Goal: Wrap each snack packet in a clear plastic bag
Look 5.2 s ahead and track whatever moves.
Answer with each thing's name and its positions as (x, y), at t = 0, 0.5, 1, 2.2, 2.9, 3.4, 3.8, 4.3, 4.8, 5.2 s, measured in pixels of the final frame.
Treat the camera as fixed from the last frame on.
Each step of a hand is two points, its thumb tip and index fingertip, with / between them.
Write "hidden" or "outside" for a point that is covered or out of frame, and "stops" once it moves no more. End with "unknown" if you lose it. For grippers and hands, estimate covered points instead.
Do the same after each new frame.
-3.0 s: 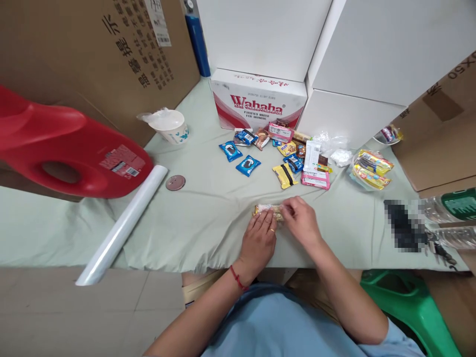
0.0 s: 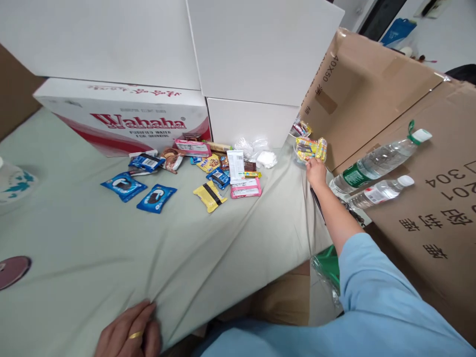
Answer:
plastic-wrapped yellow snack packet: (321, 150) (310, 128) (316, 147) (312, 155) stops
clear bowl of wrapped snacks: (307, 154) (299, 131) (303, 151) (299, 162) stops
white paper cup with teal pattern: (11, 184) (11, 184) (11, 184) (51, 193) (204, 251) (223, 244) (231, 247) (246, 248) (246, 247) (240, 243)
large crumpled plastic wad: outside outside outside (30, 189) (211, 256) (227, 240) (217, 240) (170, 196) (192, 168) (190, 169)
small crumpled plastic wad: hidden hidden hidden hidden hidden hidden hidden (248, 249) (244, 250) (239, 241)
small clear plastic scrap: hidden hidden hidden hidden hidden hidden hidden hidden (169, 181) (161, 193)
right hand: (309, 164)/(307, 165) (300, 143)/(297, 142) (304, 163)/(303, 164) (296, 231)/(291, 226) (236, 281)/(231, 284) (236, 286)/(231, 289) (247, 276)/(234, 280) (262, 278)/(252, 281) (261, 277)/(250, 280) (249, 287)/(231, 292)

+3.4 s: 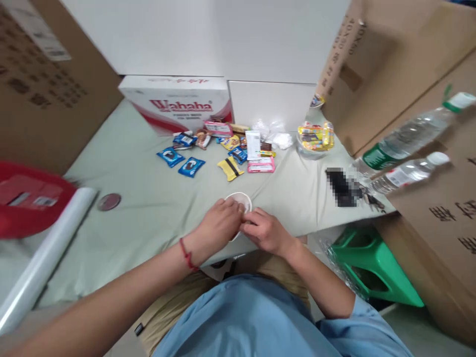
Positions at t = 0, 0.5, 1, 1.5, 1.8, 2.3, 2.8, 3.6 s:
white paper cup with teal pattern: (238, 211) (241, 213) (254, 214) (254, 213) (247, 210) (250, 214) (264, 213) (321, 90)
large crumpled plastic wad: (240, 204) (230, 199) (198, 163) (216, 144) stops
small crumpled plastic wad: hidden hidden (256, 214) (252, 213) (247, 206) (253, 216) (217, 166) (216, 164)
left hand: (237, 220)/(240, 217) (224, 209)/(224, 203) (200, 165)/(195, 161) (217, 172)/(206, 156) (239, 223)/(240, 231) (237, 218)/(243, 219) (203, 178)/(201, 165) (183, 240)/(183, 224)
right hand: (241, 230)/(238, 234) (251, 227)/(240, 227) (264, 232)/(254, 230) (263, 231)/(253, 228) (252, 236)/(237, 233) (252, 236)/(239, 235) (273, 230)/(263, 228) (329, 92)/(327, 94)

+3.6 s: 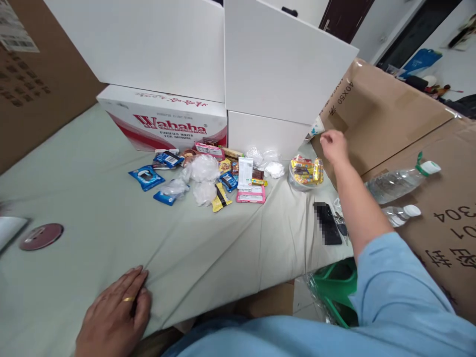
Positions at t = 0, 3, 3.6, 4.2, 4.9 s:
plastic-wrapped yellow snack packet: (318, 172) (320, 170) (313, 158) stops
clear bowl of wrapped snacks: (304, 175) (306, 174) (303, 164) stops
clear plastic wrap sheet: hidden hidden hidden (231, 211) (205, 271)
right hand: (324, 134)/(321, 134) (307, 188)/(307, 186) (287, 171)/(285, 169) (224, 213)/(231, 212) (217, 242)/(223, 245)

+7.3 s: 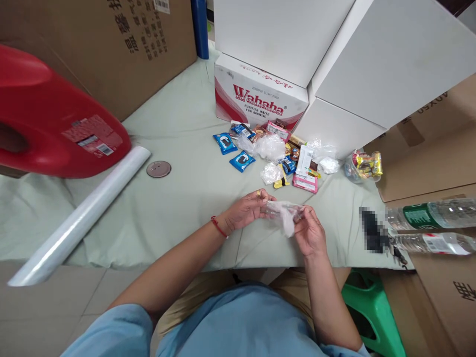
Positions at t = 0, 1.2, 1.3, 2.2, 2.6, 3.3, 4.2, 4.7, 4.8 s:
clear plastic wrap sheet: (285, 215) (300, 224) (299, 222) (291, 209) (291, 210) (274, 222) (260, 245) (266, 238) (263, 245)
left hand: (269, 201)/(264, 202) (277, 212)/(277, 209) (279, 222)/(281, 214) (259, 190)/(254, 192) (254, 191)/(252, 191) (239, 217)/(238, 219) (236, 215)/(229, 210) (246, 242)/(250, 226) (244, 242)/(250, 225)
right hand: (305, 208)/(304, 212) (325, 211)/(323, 212) (325, 208)/(322, 211) (337, 214)/(334, 214) (331, 222)/(328, 222) (313, 216)/(307, 218) (303, 242)/(297, 241) (290, 209)/(291, 209) (280, 219)/(280, 213)

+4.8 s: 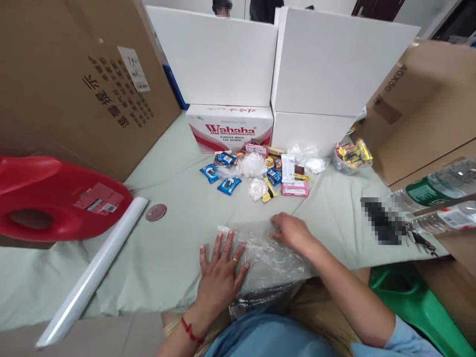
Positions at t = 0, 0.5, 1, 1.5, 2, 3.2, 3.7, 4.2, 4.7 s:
small crumpled plastic wad: (257, 188) (257, 188) (257, 188) (255, 190) (249, 171) (243, 171) (215, 170) (333, 161) (316, 160)
small clear plastic scrap: (226, 172) (226, 172) (226, 172) (226, 172) (226, 172) (226, 172) (208, 167) (332, 155) hidden
clear plastic wrap sheet: (266, 260) (262, 237) (265, 242) stops
left hand: (243, 260)/(246, 242) (226, 234)/(230, 218) (237, 234)/(241, 218) (236, 235)/(240, 219) (235, 236)/(238, 220) stops
right hand: (275, 229)/(275, 223) (301, 197)/(299, 192) (302, 233)/(297, 224) (259, 190)/(261, 185) (252, 170)/(247, 171) (243, 165)/(230, 161) (214, 164)/(206, 164) (330, 161)/(336, 152) (306, 159)/(309, 156)

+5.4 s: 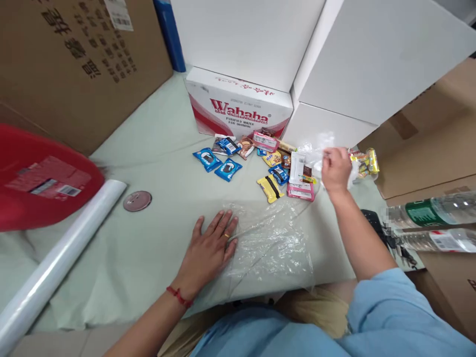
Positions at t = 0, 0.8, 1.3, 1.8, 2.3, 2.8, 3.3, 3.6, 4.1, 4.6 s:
large crumpled plastic wad: (344, 169) (341, 180) stops
yellow snack packet with black stripe: (271, 187) (271, 187) (271, 187) (271, 187) (271, 187) (272, 194) (260, 251) stops
left hand: (234, 239)/(240, 219) (239, 240)/(241, 218) (240, 237)/(241, 215) (239, 233)/(239, 213) (241, 260)/(237, 218) (237, 267)/(239, 219) (235, 263)/(234, 215) (222, 259)/(234, 233) (208, 269)/(225, 251) (208, 280)/(222, 263)
right hand: (324, 159)/(318, 152) (263, 333)/(241, 315) (260, 264)/(252, 250) (247, 294)/(242, 296) (280, 210)/(279, 206) (272, 204)/(273, 190) (268, 262)/(259, 248) (267, 262)/(259, 248) (272, 257)/(262, 243) (267, 159)/(267, 159)

